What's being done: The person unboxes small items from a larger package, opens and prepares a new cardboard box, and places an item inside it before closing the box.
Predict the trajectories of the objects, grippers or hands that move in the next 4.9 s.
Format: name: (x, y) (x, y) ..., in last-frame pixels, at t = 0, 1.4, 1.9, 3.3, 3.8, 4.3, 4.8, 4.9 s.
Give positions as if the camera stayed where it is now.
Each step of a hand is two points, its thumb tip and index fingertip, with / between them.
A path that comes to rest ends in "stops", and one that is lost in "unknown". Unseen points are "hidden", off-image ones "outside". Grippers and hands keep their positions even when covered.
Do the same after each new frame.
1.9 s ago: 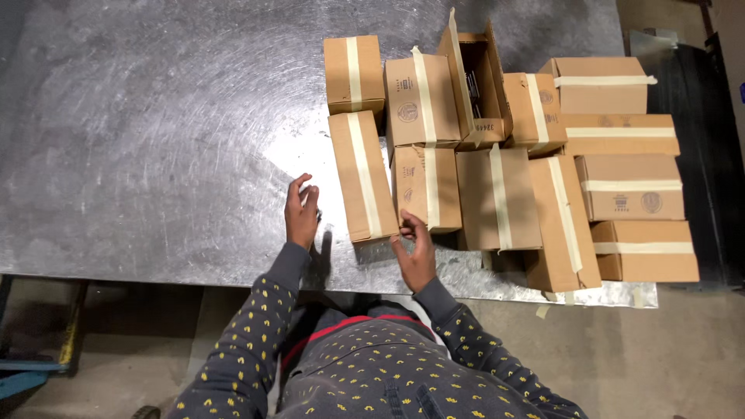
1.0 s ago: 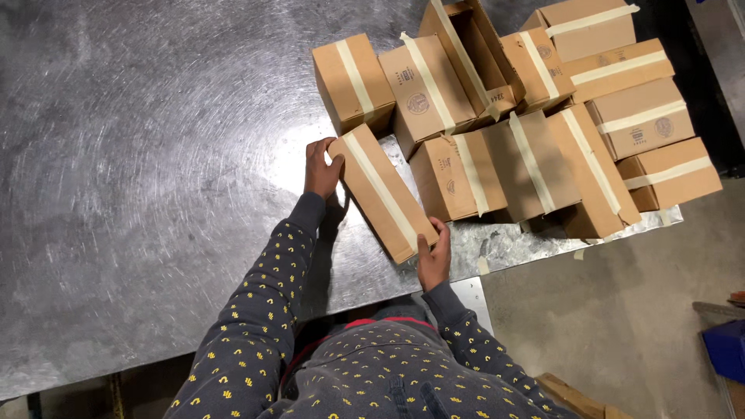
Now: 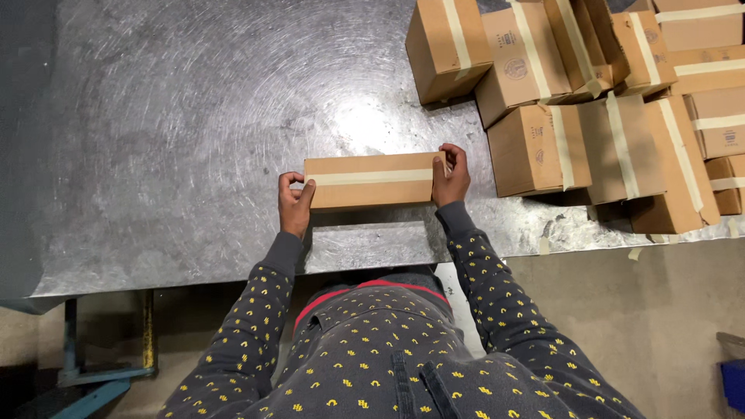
strip of masking tape: (372, 177) (361, 181) (361, 183) (375, 180) (413, 157) (518, 170) (567, 168) (541, 154)
left hand: (309, 181)/(299, 177) (294, 188)/(296, 187) (281, 190)/(287, 193) (320, 200)/(320, 197) (344, 207)/(341, 180) (352, 206)/(350, 185) (359, 199)/(354, 184) (377, 207)/(373, 191)
right hand: (438, 156)/(446, 144) (430, 163)/(425, 154) (372, 184)/(374, 171) (339, 192)/(340, 185) (410, 165)/(416, 162) (543, 168)/(543, 168) (577, 172)/(578, 172) (525, 168)/(532, 166)

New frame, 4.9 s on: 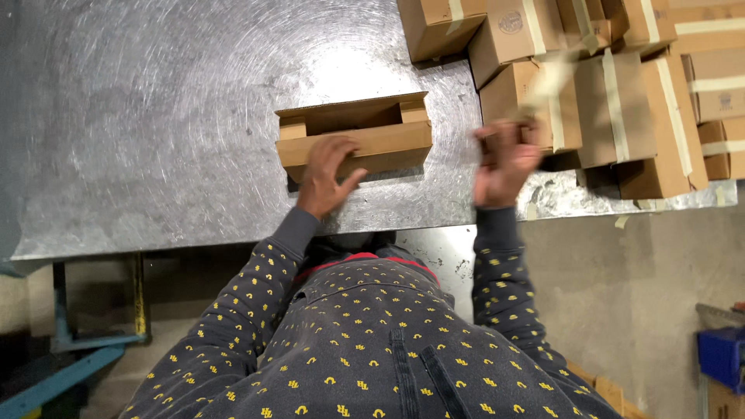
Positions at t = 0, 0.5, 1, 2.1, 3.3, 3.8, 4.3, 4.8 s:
strip of masking tape: (530, 107) (326, 150) (247, 216) (156, 258) (165, 248) (122, 232) stops
left hand: (363, 167)/(358, 150) (343, 184)/(349, 181) (264, 237)/(282, 245) (171, 284)/(174, 287) (177, 266)/(177, 273) (94, 228)/(82, 227) (246, 122)/(253, 117) (326, 143)/(327, 127)
right hand: (514, 122)/(520, 121) (315, 156)/(317, 123) (212, 186)/(202, 148) (134, 228)/(134, 225) (141, 218)/(141, 213) (128, 177)/(131, 169) (293, 78)/(290, 72) (362, 135)/(361, 125)

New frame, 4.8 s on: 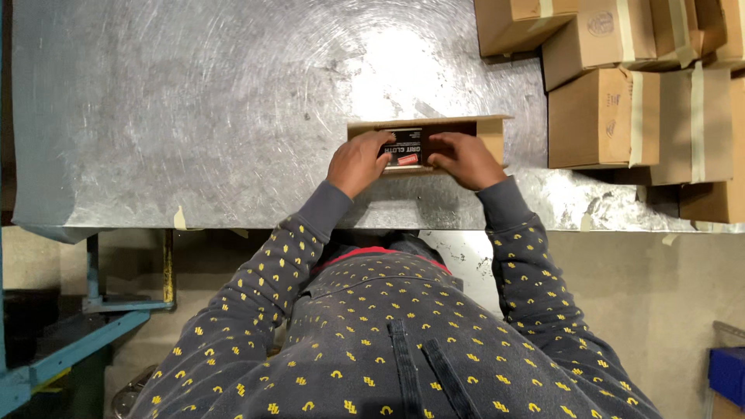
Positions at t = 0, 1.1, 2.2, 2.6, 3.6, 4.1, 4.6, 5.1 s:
long brown cardboard box: (426, 144) (424, 168) (412, 157) (412, 157) (412, 157) (412, 157) (425, 171) (396, 162)
black grit cloth box: (402, 149) (387, 158) (374, 47) (366, 0) stops
left hand: (390, 153)/(392, 137) (378, 182)/(371, 141) (344, 62)/(347, 43) (344, 12)/(340, 0) (356, 21)/outside (337, 159)/(336, 142) (346, 194)/(343, 148) (333, 188)/(311, 132)
right hand: (431, 151)/(429, 139) (388, 157)/(396, 163) (391, 73)/(402, 64) (380, 25)/(387, 10) (386, 22)/outside (530, 94)/(533, 87) (514, 154)/(511, 148) (456, 192)/(467, 194)

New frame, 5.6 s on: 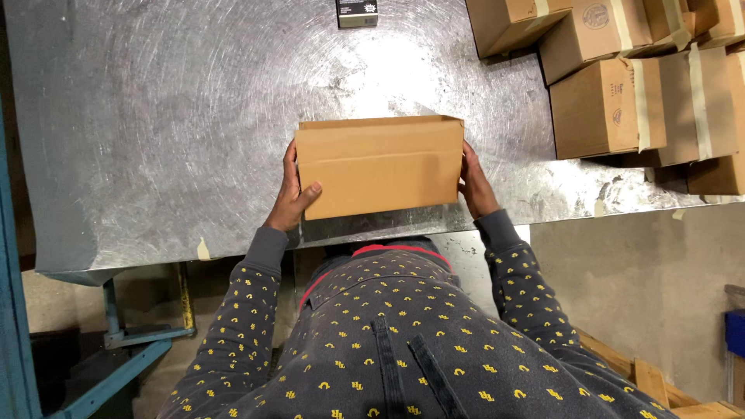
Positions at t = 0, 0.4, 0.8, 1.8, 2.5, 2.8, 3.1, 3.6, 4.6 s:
long brown cardboard box: (380, 166) (375, 174) (371, 181) (371, 175) stops
strip of masking tape: hidden (362, 191) (358, 180) (344, 176) (345, 174) (348, 171) (348, 174) (349, 174) (361, 175)
left hand: (324, 187)/(296, 139) (282, 162)/(305, 156) (285, 166)/(299, 175) (300, 182)/(296, 172) (302, 178)/(297, 171) (300, 174)/(299, 174) (305, 183)/(305, 180) (313, 178)/(308, 179) (350, 210)/(344, 208)
right hand: (477, 153)/(456, 136) (460, 191)/(465, 138) (422, 189)/(451, 139) (379, 179)/(393, 164) (380, 174)/(396, 168) (380, 174)/(390, 160) (380, 174)/(381, 155) (381, 173)/(378, 157) (370, 177)/(362, 165)

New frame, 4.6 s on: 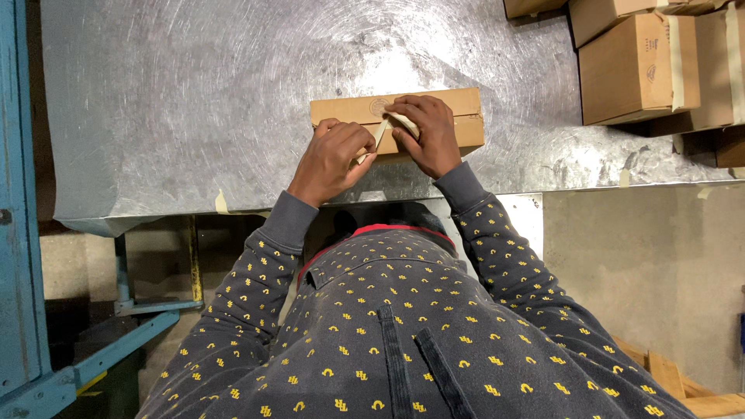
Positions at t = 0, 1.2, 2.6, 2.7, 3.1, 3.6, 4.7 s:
strip of masking tape: (385, 121) (492, 99) (251, 232) (250, 231) (253, 239) (248, 246) (261, 224)
left hand: (373, 155)/(368, 152) (408, 149)/(400, 105) (279, 242)/(279, 245) (280, 248)/(278, 249) (282, 257)/(284, 258) (275, 263)/(276, 264) (289, 231)/(286, 232)
right hand: (393, 128)/(386, 113) (476, 96)/(482, 88) (251, 192)/(254, 191) (253, 192)/(254, 191) (251, 200)/(253, 201) (246, 204)/(251, 206) (253, 200)/(253, 188)

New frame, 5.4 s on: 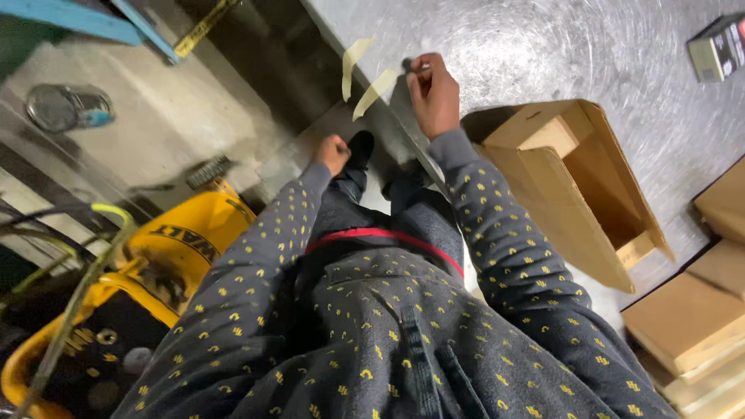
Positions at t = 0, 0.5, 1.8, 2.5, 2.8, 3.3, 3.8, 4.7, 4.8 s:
long brown cardboard box: (574, 189) (574, 189) (584, 191) (581, 189) (548, 179) (549, 162) (531, 61) outside outside
left hand: (351, 150)/(346, 148) (440, 174)/(445, 162) (539, 109)/(540, 103) (456, 87)/(460, 96) (469, 112)/(467, 99) (500, 117)/(492, 98) (440, 49)/(433, 22) outside outside
right hand: (412, 75)/(416, 68) (499, 178)/(500, 172) (632, 273)/(657, 265) (589, 256)/(601, 253) (561, 247)/(586, 248) (562, 230)/(575, 239) (574, 186)/(602, 178) (560, 193)/(580, 180) (568, 201)/(590, 189)

